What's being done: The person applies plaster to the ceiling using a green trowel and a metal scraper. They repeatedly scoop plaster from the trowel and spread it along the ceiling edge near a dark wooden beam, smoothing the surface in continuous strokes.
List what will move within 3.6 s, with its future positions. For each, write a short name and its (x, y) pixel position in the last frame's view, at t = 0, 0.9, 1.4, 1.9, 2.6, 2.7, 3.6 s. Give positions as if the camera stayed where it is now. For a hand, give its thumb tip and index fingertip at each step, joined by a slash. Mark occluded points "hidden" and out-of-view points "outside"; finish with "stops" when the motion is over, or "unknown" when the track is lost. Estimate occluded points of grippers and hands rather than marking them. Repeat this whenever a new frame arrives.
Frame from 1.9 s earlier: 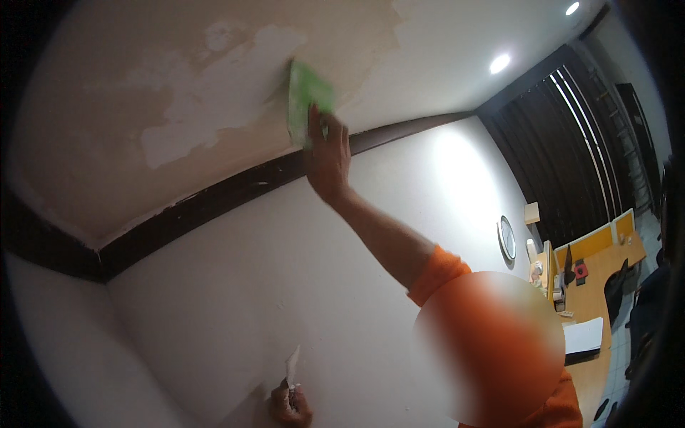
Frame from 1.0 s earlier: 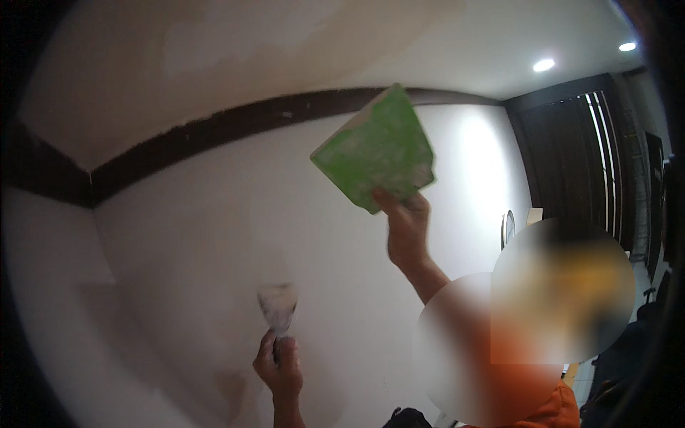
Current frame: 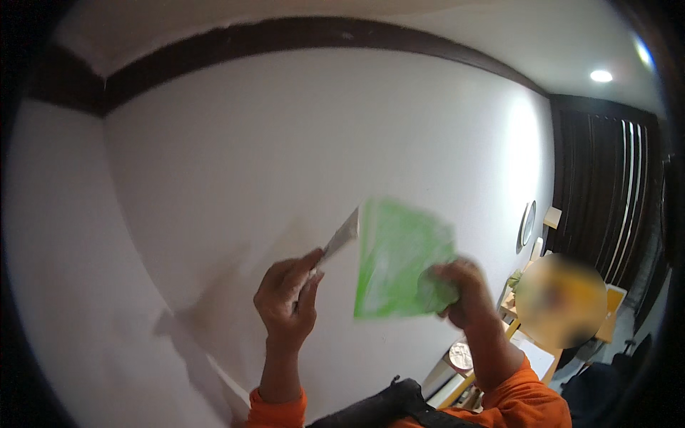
green plastic trowel: (402, 260) hidden hidden (407, 188) (412, 265) (426, 248) (450, 295)
metal scraper: (338, 242) (291, 246) (289, 250) (265, 250) (368, 293) (391, 304) (367, 277)
left hand: (320, 274)/(316, 256) (291, 272)/(287, 258) (292, 274)/(285, 263) (280, 276)/(279, 275) (363, 322)/(362, 310) (367, 334)/(368, 321) (362, 304)/(355, 290)
right hand: (444, 264)/(430, 264) outside unknown

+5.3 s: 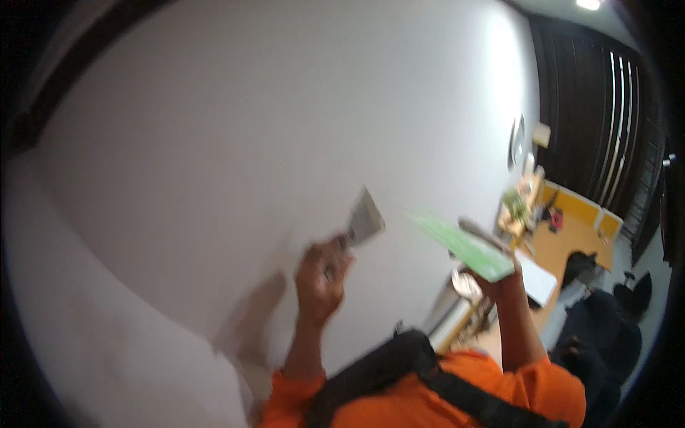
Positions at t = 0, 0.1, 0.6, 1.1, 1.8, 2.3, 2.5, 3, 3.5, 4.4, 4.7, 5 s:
green plastic trowel: (464, 246) (456, 257) (425, 241) (398, 223) (445, 145) outside hidden hidden hidden hidden hidden hidden
metal scraper: (362, 225) (359, 230) (356, 213) (357, 201) (302, 208) (245, 213) (252, 212) (248, 215) (251, 214) (250, 221) (260, 212) (252, 224)
left hand: (346, 258)/(338, 240) (351, 261)/(344, 245) (348, 239)/(343, 217) (341, 233)/(335, 214) (294, 233)/(287, 214) (261, 239)/(245, 224) (264, 237)/(249, 224) (263, 240)/(246, 226) (264, 241)/(247, 226) (261, 244)/(247, 229) (267, 242)/(252, 227) (262, 251)/(250, 235)
right hand: (469, 269)/(464, 231) (475, 267)/(463, 227) (447, 244)/(441, 231) (415, 230)/(405, 221) (482, 159)/(467, 148) unknown

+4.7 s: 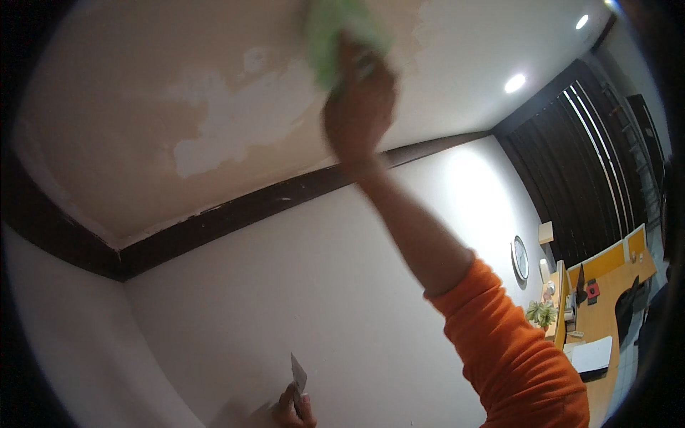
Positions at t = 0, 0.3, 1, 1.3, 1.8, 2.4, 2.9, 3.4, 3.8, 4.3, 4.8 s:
green plastic trowel: (342, 39) (406, 109) (457, 24) (243, 110) (386, 57) outside (77, 196) (315, 39) (59, 109) (106, 180) (155, 229)
right hand: (352, 89)/(344, 42) (392, 123)/(405, 90) (433, 53)/(448, 35) (289, 142)/(276, 84) (394, 92)/(381, 61) (352, 15)/outside (115, 226)/(60, 170) (281, 97)/(303, 40) (74, 160)/(50, 107) unknown

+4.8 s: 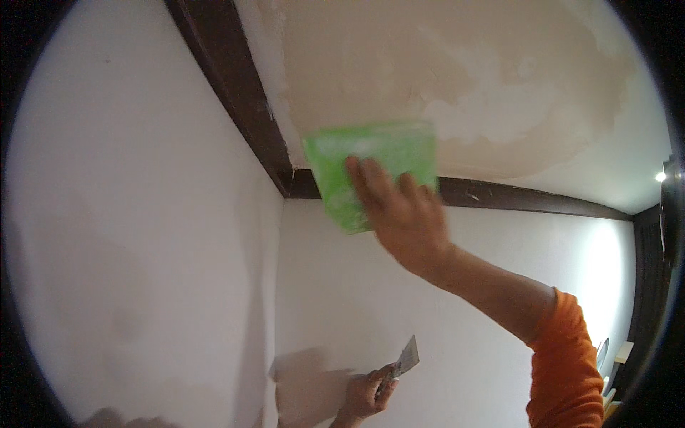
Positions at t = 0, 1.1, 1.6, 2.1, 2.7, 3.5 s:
green plastic trowel: (369, 169) (333, 26) (477, 72) (403, 177) (364, 150) (625, 105)
metal scraper: (405, 361) (410, 367) (403, 368) (400, 364) (408, 364) (386, 358)
left hand: (395, 381)/(392, 365) (396, 387)/(396, 372) (392, 388)/(391, 371) (391, 383)/(389, 368) (398, 385)/(395, 368) (377, 378)/(374, 365)
right hand: (383, 193)/(356, 155) (377, 7)/outside (491, 108)/(461, 58) (411, 205)/(384, 176) (365, 181)/(341, 155) (610, 129)/(627, 97)

